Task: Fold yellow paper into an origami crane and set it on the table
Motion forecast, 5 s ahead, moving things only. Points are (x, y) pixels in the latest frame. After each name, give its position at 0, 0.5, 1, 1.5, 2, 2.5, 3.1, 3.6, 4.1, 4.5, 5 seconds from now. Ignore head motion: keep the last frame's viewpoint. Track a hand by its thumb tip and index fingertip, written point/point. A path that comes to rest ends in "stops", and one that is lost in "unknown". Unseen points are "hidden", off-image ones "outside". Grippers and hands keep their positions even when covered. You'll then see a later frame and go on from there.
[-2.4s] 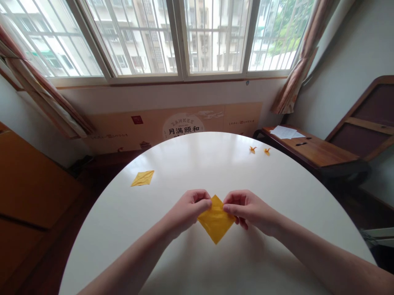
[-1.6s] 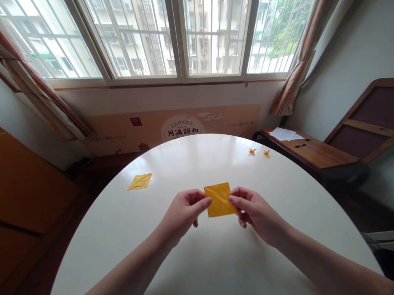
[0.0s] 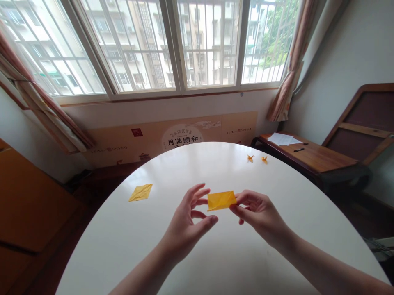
yellow origami paper: (221, 200) (217, 215) (224, 220) (226, 225) (230, 226) (232, 222) (234, 225) stops
left hand: (216, 214)/(208, 187) (221, 217)/(220, 219) (225, 219)/(220, 227) (225, 219)/(222, 220) (228, 221)/(227, 228) (229, 226)/(228, 233) (219, 224)/(221, 218) (220, 226)/(224, 222) (220, 225)/(223, 222) (220, 225)/(224, 222) (228, 227)/(228, 226)
right hand: (230, 208)/(233, 211) (223, 219)/(225, 220) (224, 215)/(222, 216) (223, 215)/(222, 220) (224, 215)/(225, 222) (223, 217)/(226, 226) (224, 219)/(230, 229) (224, 221)/(232, 231) (224, 219)/(236, 232) stops

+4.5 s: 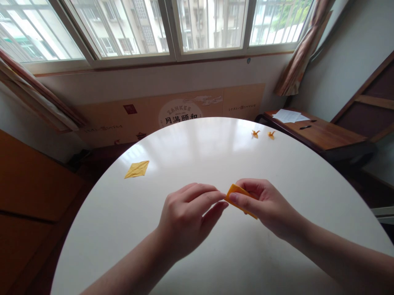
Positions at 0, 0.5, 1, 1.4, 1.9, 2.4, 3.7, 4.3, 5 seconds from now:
yellow origami paper: (241, 202) (240, 200) (234, 208) (233, 212) (233, 212) (234, 214) (229, 210) stops
left hand: (222, 203)/(227, 200) (231, 205)/(231, 203) (228, 198)/(225, 203) (231, 199)/(229, 205) (234, 202)/(231, 209) (235, 206)/(231, 208) (231, 195)/(226, 204) (229, 197)/(225, 204) (228, 194)/(224, 203)
right hand: (229, 197)/(239, 209) (229, 196)/(238, 209) (227, 199)/(233, 211) (228, 196)/(231, 205) (228, 195)/(233, 207) (227, 201)/(232, 206) (228, 197)/(232, 208) (227, 197)/(232, 210) (229, 192)/(226, 205)

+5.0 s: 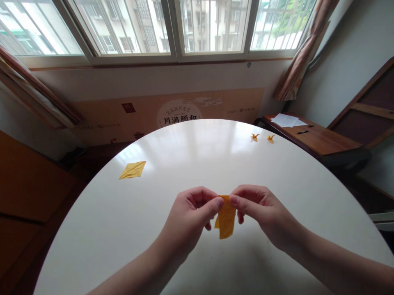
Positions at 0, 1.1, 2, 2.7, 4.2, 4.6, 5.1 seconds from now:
yellow origami paper: (226, 217) (225, 211) (220, 206) (233, 201) (229, 207) (226, 217) (225, 220)
left hand: (228, 199)/(223, 208) (224, 196)/(219, 206) (219, 191)/(212, 202) (227, 204)/(222, 209) (221, 191)/(223, 202) (226, 200)/(227, 207) (229, 204)/(226, 210)
right hand: (229, 198)/(226, 210) (226, 198)/(227, 211) (223, 202)/(219, 206) (232, 194)/(235, 201) (229, 197)/(235, 204) (228, 207)/(234, 216) (229, 208)/(230, 214)

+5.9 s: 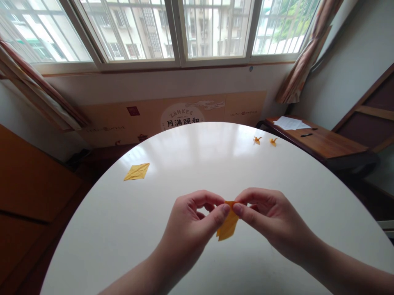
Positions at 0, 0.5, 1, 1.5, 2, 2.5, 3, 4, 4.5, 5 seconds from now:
yellow origami paper: (228, 220) (229, 221) (229, 217) (228, 218) (227, 213) (227, 211) (228, 211) (231, 216) (228, 214) (219, 200)
left hand: (233, 207)/(231, 211) (233, 207)/(231, 213) (233, 207)/(232, 209) (231, 204)/(231, 208) (228, 199)/(227, 206) (225, 198)/(226, 202) (226, 199)/(227, 204) (225, 206)/(228, 209) (220, 203)/(223, 209) (210, 187)/(208, 190)
right hand: (231, 210)/(230, 214) (230, 210)/(229, 213) (227, 214)/(229, 211) (227, 212)/(228, 211) (233, 199)/(233, 204) (231, 198)/(230, 199) (232, 197)/(233, 201) (231, 207)/(227, 210) (232, 208)/(230, 211) (239, 196)/(238, 200)

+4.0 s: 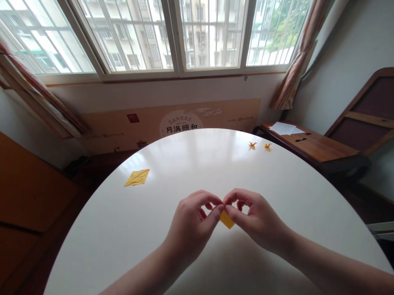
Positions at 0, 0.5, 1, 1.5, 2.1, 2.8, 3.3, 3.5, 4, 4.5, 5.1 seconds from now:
yellow origami paper: (227, 216) (224, 214) (215, 201) (220, 207) (221, 213) (222, 214) (224, 214) (223, 214) (223, 214) (231, 210) (231, 209)
left hand: (221, 206)/(224, 210) (216, 204)/(219, 209) (206, 189)/(205, 192) (216, 194)/(213, 200) (223, 202)/(225, 207) (226, 202)/(227, 207) (229, 206)/(227, 207) (227, 205)/(227, 207) (225, 202)/(224, 207) (225, 203)/(224, 210) (224, 203)/(221, 211)
right hand: (226, 207)/(223, 211) (228, 209)/(225, 211) (235, 198)/(234, 201) (225, 212)/(223, 205) (223, 209)/(229, 217) (221, 213)/(226, 208) (225, 204)/(226, 209) (225, 204)/(225, 210) (224, 204)/(225, 210) (224, 203)/(224, 206) (223, 202)/(223, 208)

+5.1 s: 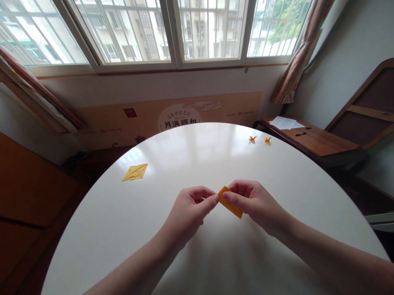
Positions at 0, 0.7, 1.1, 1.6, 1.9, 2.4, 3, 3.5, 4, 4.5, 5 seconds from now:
yellow origami paper: (231, 202) (230, 211) (231, 210) (231, 210) (228, 210) (228, 212) (228, 214) (232, 215) (236, 215) (237, 214) (229, 215)
left hand: (223, 196)/(221, 205) (208, 232)/(217, 230) (210, 234)/(224, 223) (211, 233)/(223, 226) (212, 235)/(222, 228) (210, 236)/(222, 227) (210, 234)/(221, 231) (214, 229)/(229, 231) (213, 229)/(224, 236) (216, 227)/(222, 235) (221, 212)/(224, 203)
right hand: (223, 195)/(222, 201) (228, 208)/(233, 215) (228, 207)/(231, 214) (231, 211)/(230, 219) (230, 213)/(231, 221) (231, 211)/(233, 221) (230, 211)/(236, 221) (231, 212)/(235, 221) (250, 211)/(257, 224) (256, 206)/(252, 213) (243, 216)/(241, 211)

